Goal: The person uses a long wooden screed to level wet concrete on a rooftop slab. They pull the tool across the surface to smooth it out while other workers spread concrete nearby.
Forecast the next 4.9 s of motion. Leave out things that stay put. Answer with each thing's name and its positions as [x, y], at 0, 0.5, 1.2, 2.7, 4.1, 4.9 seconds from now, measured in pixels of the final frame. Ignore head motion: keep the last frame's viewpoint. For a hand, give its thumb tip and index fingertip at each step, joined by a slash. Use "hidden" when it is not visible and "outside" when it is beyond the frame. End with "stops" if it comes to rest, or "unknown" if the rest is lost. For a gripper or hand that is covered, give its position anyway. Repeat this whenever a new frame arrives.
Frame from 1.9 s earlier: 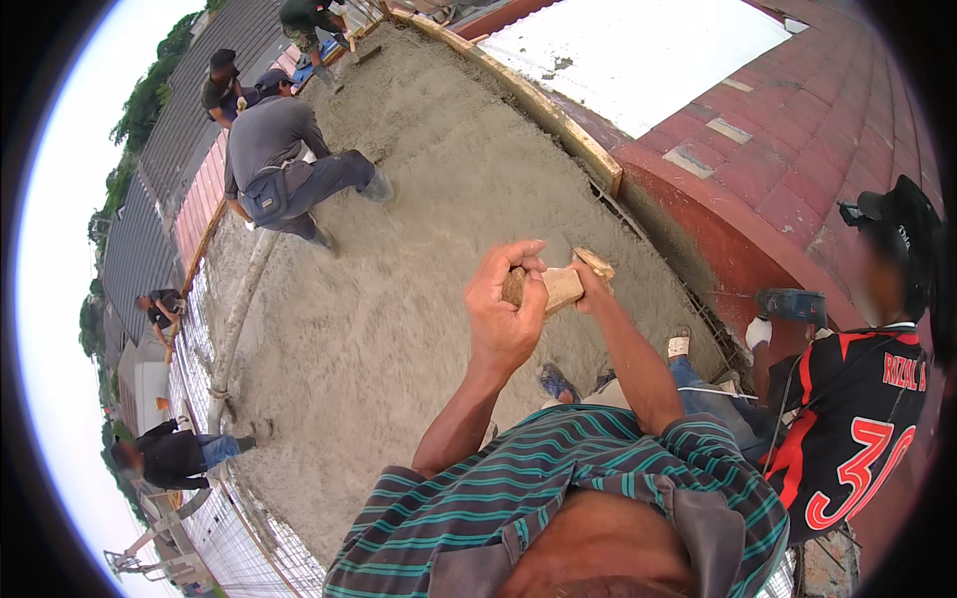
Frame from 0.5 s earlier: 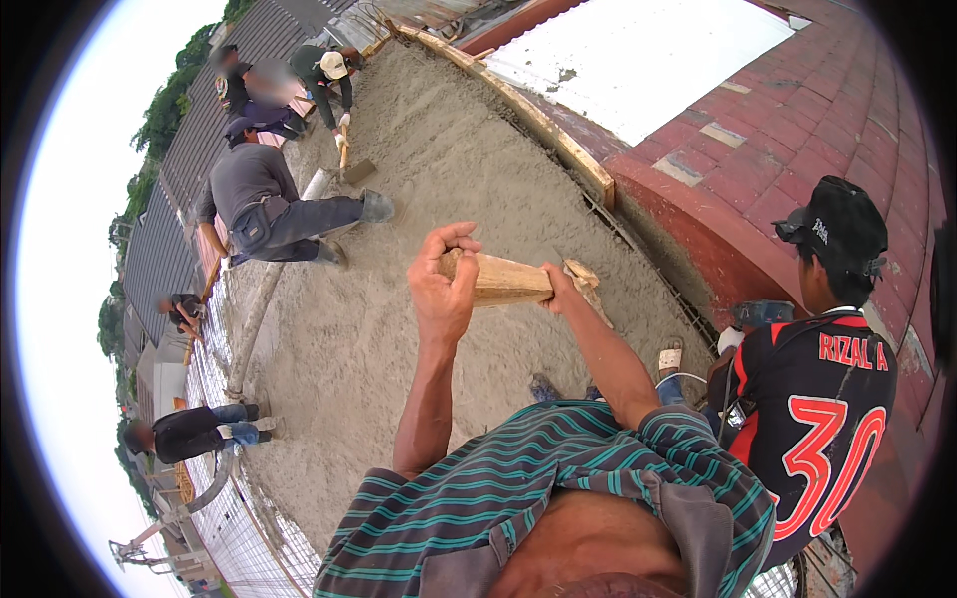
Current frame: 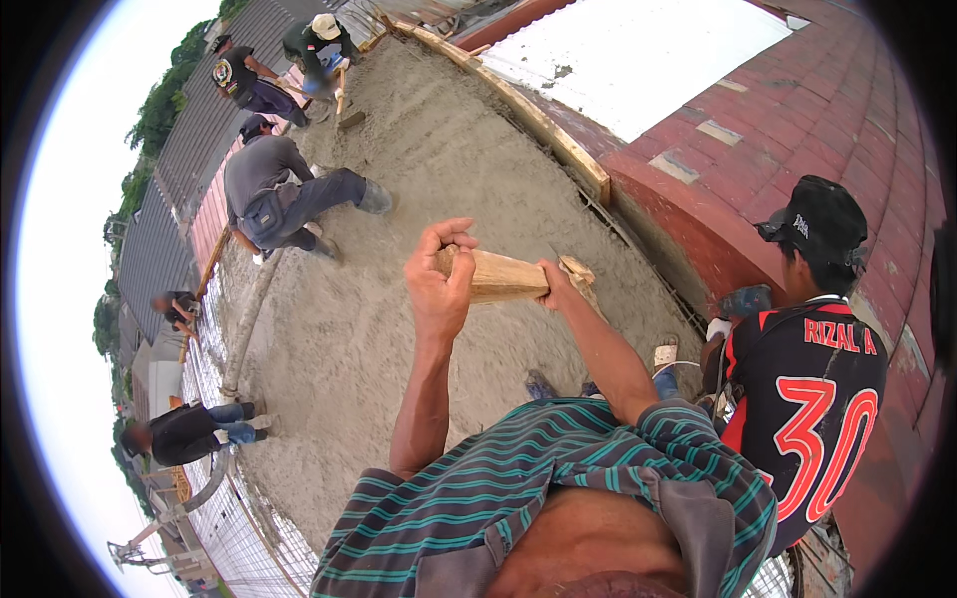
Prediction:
long wooden screed: [523, 280] [524, 279] [522, 282] [519, 306] [491, 346] [427, 427]
left hand: [462, 249]/[466, 224] [462, 252]/[467, 227] [460, 254]/[464, 229] [469, 284]/[472, 267] [391, 408]/[392, 395] [395, 518]/[383, 513]
right hand: [536, 264]/[536, 271] [537, 266]/[537, 272] [536, 265]/[534, 272] [551, 278]/[539, 287] [530, 309]/[531, 321] [447, 408]/[467, 403]

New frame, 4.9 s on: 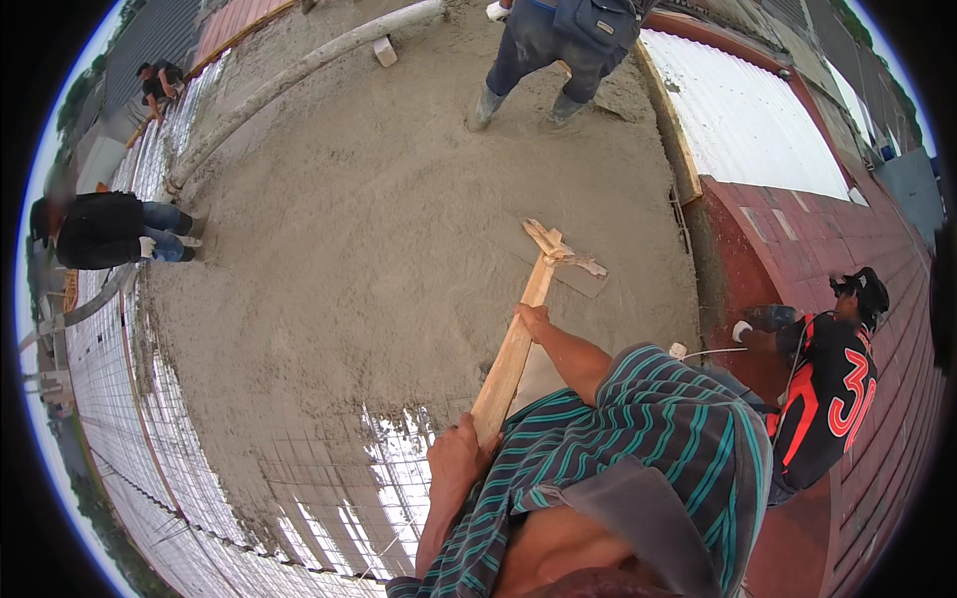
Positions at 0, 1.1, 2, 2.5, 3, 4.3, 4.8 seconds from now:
long wooden screed: [525, 321] [562, 280] [534, 323] [624, 181] [620, 69] [624, 154] [626, 180]
left hand: [498, 438]/[464, 426] [543, 369]/[518, 325] [492, 514]/[460, 509] [602, 348]/[575, 359] [639, 146]/[624, 163] [641, 249]/[622, 264] [645, 308]/[622, 328]
right hand: [516, 309]/[530, 312] [528, 263]/[530, 271] [509, 345]/[526, 350] [605, 196]/[617, 201] [608, 65]/[616, 66] [617, 175]/[632, 170] [617, 217]/[632, 213]

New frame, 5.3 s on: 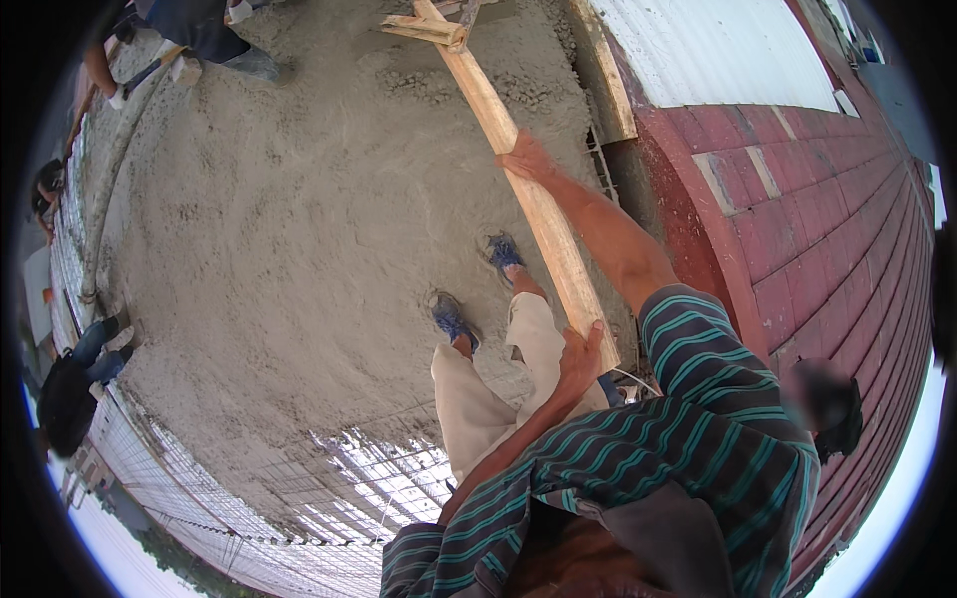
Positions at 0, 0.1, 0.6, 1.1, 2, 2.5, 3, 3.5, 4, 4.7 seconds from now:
long wooden screed: [513, 154] [527, 181] [568, 311] [533, 331] [504, 286] [560, 336] [588, 370] [472, 231] [555, 233] [669, 360]
left hand: [598, 319]/[585, 335] [610, 356]/[591, 366] [600, 489]/[597, 494] [527, 270]/[507, 271] [491, 239]/[454, 241] [553, 299]/[515, 293] [598, 347]/[566, 333] [468, 172]/[435, 167] [531, 190]/[495, 188] [662, 336]/[633, 330]
right hand: [498, 158]/[524, 136] [514, 187]/[536, 168] [571, 361]/[595, 332] [560, 407]/[575, 377] [542, 340]/[553, 319] [586, 405]/[603, 383] [597, 454]/[618, 440] [502, 320]/[521, 281] [602, 312]/[605, 284] [705, 442]/[714, 414]

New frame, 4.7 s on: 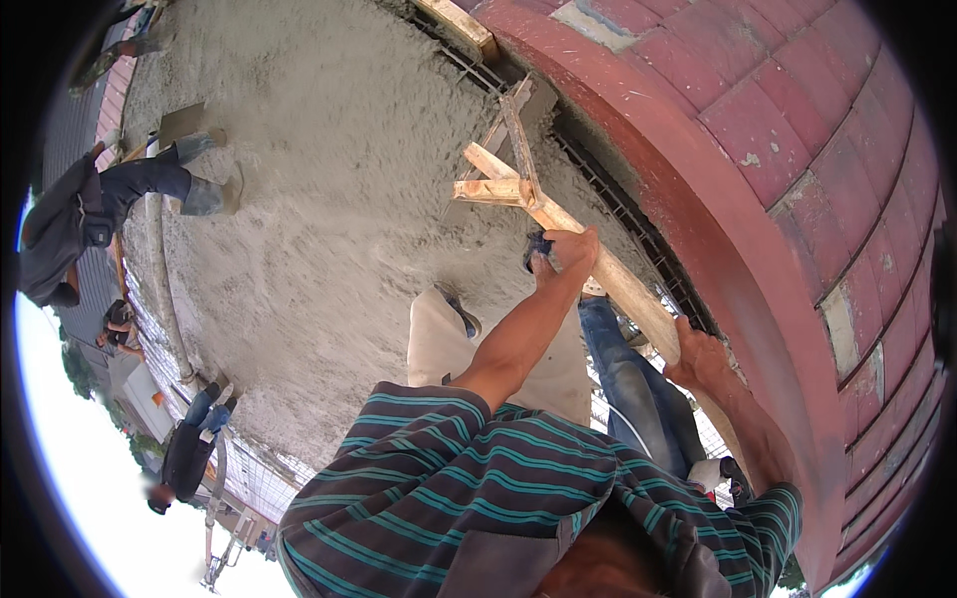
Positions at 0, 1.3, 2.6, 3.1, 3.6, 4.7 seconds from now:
long wooden screed: [592, 260] [495, 264] [508, 280] [537, 260] [640, 297] [472, 240]
left hand: [591, 231]/[552, 237] [473, 242]/[452, 265] [486, 239]/[450, 252] [502, 234]/[463, 257] [625, 268]/[573, 274] [496, 246]/[464, 247]
right hand: [672, 369]/[684, 323] [588, 299]/[581, 269] [595, 356]/[599, 325] [608, 288]/[597, 261] [712, 373]/[718, 331] [523, 303]/[522, 265]

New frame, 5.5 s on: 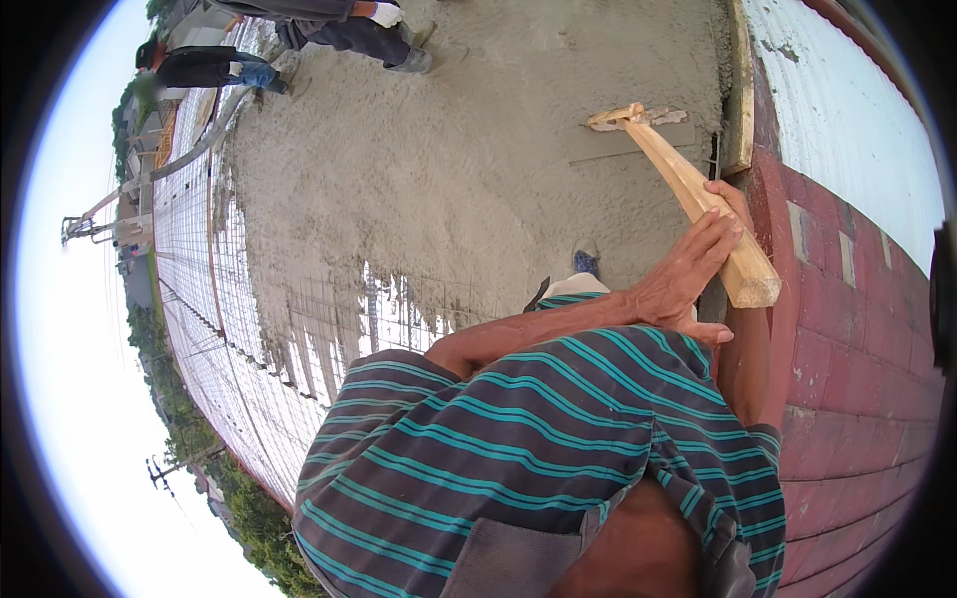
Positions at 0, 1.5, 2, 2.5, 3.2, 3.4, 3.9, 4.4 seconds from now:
long wooden screed: [680, 176] [667, 141] [525, 230] [517, 262] [510, 289] [495, 309] [490, 359] [550, 250]
left hand: [722, 335]/[731, 234] [505, 91]/[509, 53] [539, 253]/[538, 212] [527, 289]/[527, 250] [524, 324]/[521, 289] [518, 363]/[516, 333] [503, 381]/[503, 350] [508, 375]/[509, 351]
right hand: [700, 174]/[683, 177] [609, 146]/[601, 148] [590, 310]/[587, 309] [548, 346]/[542, 351] [780, 348]/[764, 326] [639, 181]/[621, 188] [198, 280]/[200, 267] [572, 205]/[591, 206]

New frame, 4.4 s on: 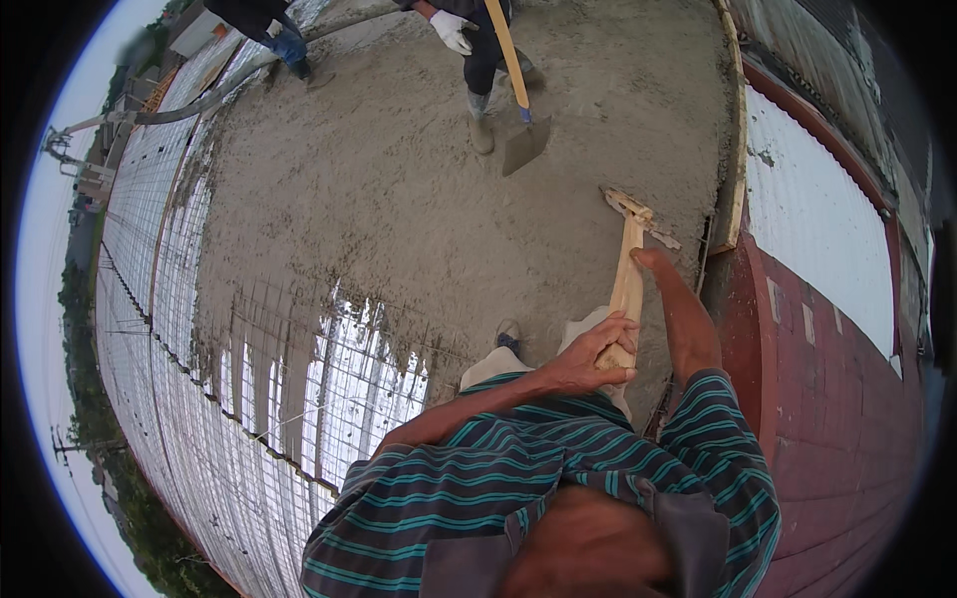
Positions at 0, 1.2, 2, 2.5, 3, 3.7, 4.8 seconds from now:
long wooden screed: [630, 277] [642, 167] [636, 190] [639, 126] [632, 206] [637, 281] [665, 302]
left hand: [628, 378]/[629, 354] [650, 255]/[622, 235] [568, 281]/[559, 272] [654, 204]/[636, 205] [641, 342]/[610, 345] [554, 475]/[547, 474] [719, 380]/[719, 337]
right hand: [626, 248]/[635, 253] [625, 188]/[639, 194] [619, 211]/[631, 213] [632, 138]/[649, 128] [624, 210]/[646, 195] [623, 287]/[640, 280] [636, 277]/[639, 283]

